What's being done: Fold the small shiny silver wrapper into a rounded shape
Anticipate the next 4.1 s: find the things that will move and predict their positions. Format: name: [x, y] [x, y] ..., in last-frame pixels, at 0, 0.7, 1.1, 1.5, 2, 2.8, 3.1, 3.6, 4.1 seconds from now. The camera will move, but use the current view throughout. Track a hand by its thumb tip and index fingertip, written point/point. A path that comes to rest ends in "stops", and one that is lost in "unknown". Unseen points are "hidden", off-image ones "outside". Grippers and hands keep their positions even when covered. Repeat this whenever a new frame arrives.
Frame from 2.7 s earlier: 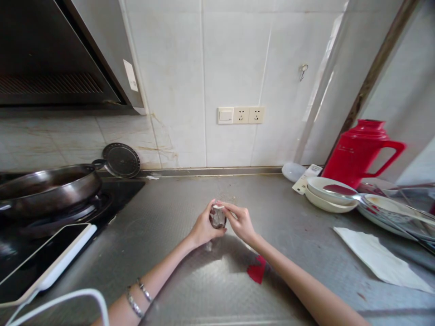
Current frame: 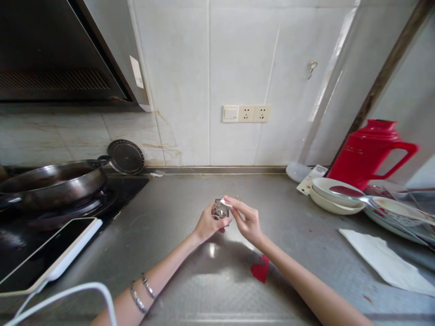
small folded white wipe: [224, 202] [226, 202] [222, 205] [222, 207] [219, 211] [227, 201] [222, 203] [224, 202] [226, 202]
right hand: [232, 210]/[224, 204] [231, 206]/[224, 202] [231, 212]/[220, 206] [230, 213]/[220, 208] [227, 216]/[216, 212] [231, 204]/[224, 200] [232, 209]/[222, 205] [234, 208]/[223, 205] [235, 206]/[224, 202]

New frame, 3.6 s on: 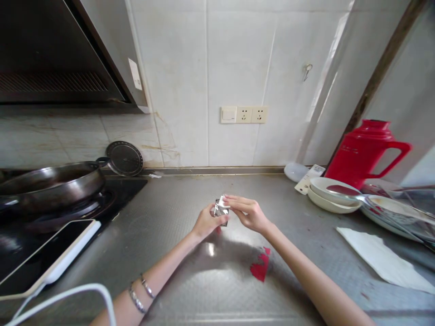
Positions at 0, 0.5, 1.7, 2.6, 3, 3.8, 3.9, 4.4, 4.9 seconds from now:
left hand: [230, 216]/[223, 211] [232, 219]/[225, 210] [228, 215]/[223, 207] [231, 227]/[221, 194] [229, 221]/[221, 202] [233, 225]/[225, 206] [232, 224]/[224, 207] [232, 224]/[224, 206] [235, 230]/[227, 207]
right hand: [232, 208]/[222, 205] [234, 206]/[223, 202] [229, 205]/[222, 200] [220, 215]/[220, 196] [224, 206]/[221, 198] [230, 205]/[222, 201] [230, 206]/[222, 202] [228, 210]/[219, 203] [228, 211]/[218, 208]

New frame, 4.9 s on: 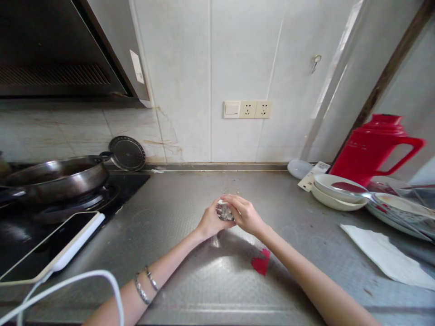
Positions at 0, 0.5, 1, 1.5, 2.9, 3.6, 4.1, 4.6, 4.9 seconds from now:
left hand: [236, 224]/[229, 201] [237, 224]/[230, 204] [236, 222]/[229, 203] [237, 217]/[228, 201] [235, 219]/[228, 203] [232, 214]/[227, 202] stops

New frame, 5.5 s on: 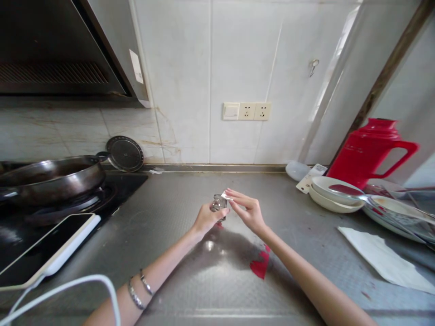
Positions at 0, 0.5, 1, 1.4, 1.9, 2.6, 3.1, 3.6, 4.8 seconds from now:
small shiny glass jar: [219, 206] [218, 206] [220, 206] [217, 206] [223, 204] [219, 210] [222, 211] stops
right hand: [232, 202]/[225, 196] [231, 203]/[224, 198] [232, 200]/[225, 195] [218, 223]/[219, 193] [222, 212]/[221, 194] [224, 203]/[217, 198] [228, 204]/[219, 201] stops

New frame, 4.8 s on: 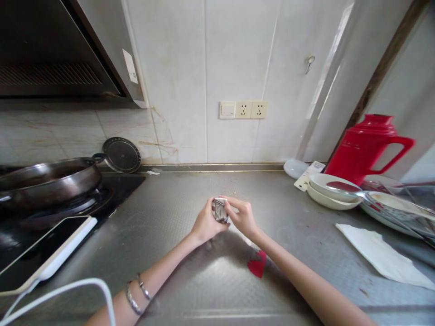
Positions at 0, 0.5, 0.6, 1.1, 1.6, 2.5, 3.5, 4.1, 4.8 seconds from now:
small shiny glass jar: [220, 211] [219, 212] [220, 212] [220, 211] [219, 208] [219, 209] [219, 201] [219, 208] [222, 213]
left hand: [228, 225]/[219, 201] [228, 225]/[221, 202] [228, 226]/[221, 202] [228, 224]/[221, 201] [231, 220]/[225, 209] [230, 223]/[223, 206] [226, 213]/[221, 197] [229, 224]/[219, 197] [228, 229]/[224, 200]

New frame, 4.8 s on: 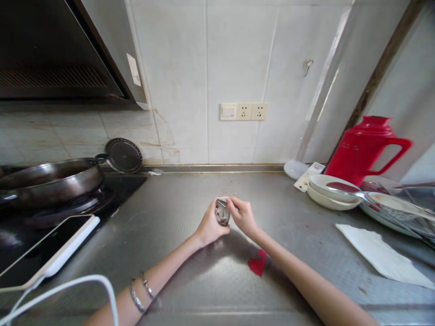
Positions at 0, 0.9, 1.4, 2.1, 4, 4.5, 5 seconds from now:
small folded white wipe: [224, 198] [217, 203] [217, 202] [217, 206] [217, 210] [217, 213] hidden
right hand: [228, 200]/[220, 201] [222, 207]/[215, 201] [223, 207]/[215, 203] [222, 208]/[214, 205] [223, 216]/[213, 212] [225, 215]/[213, 212] [227, 207]/[219, 202]

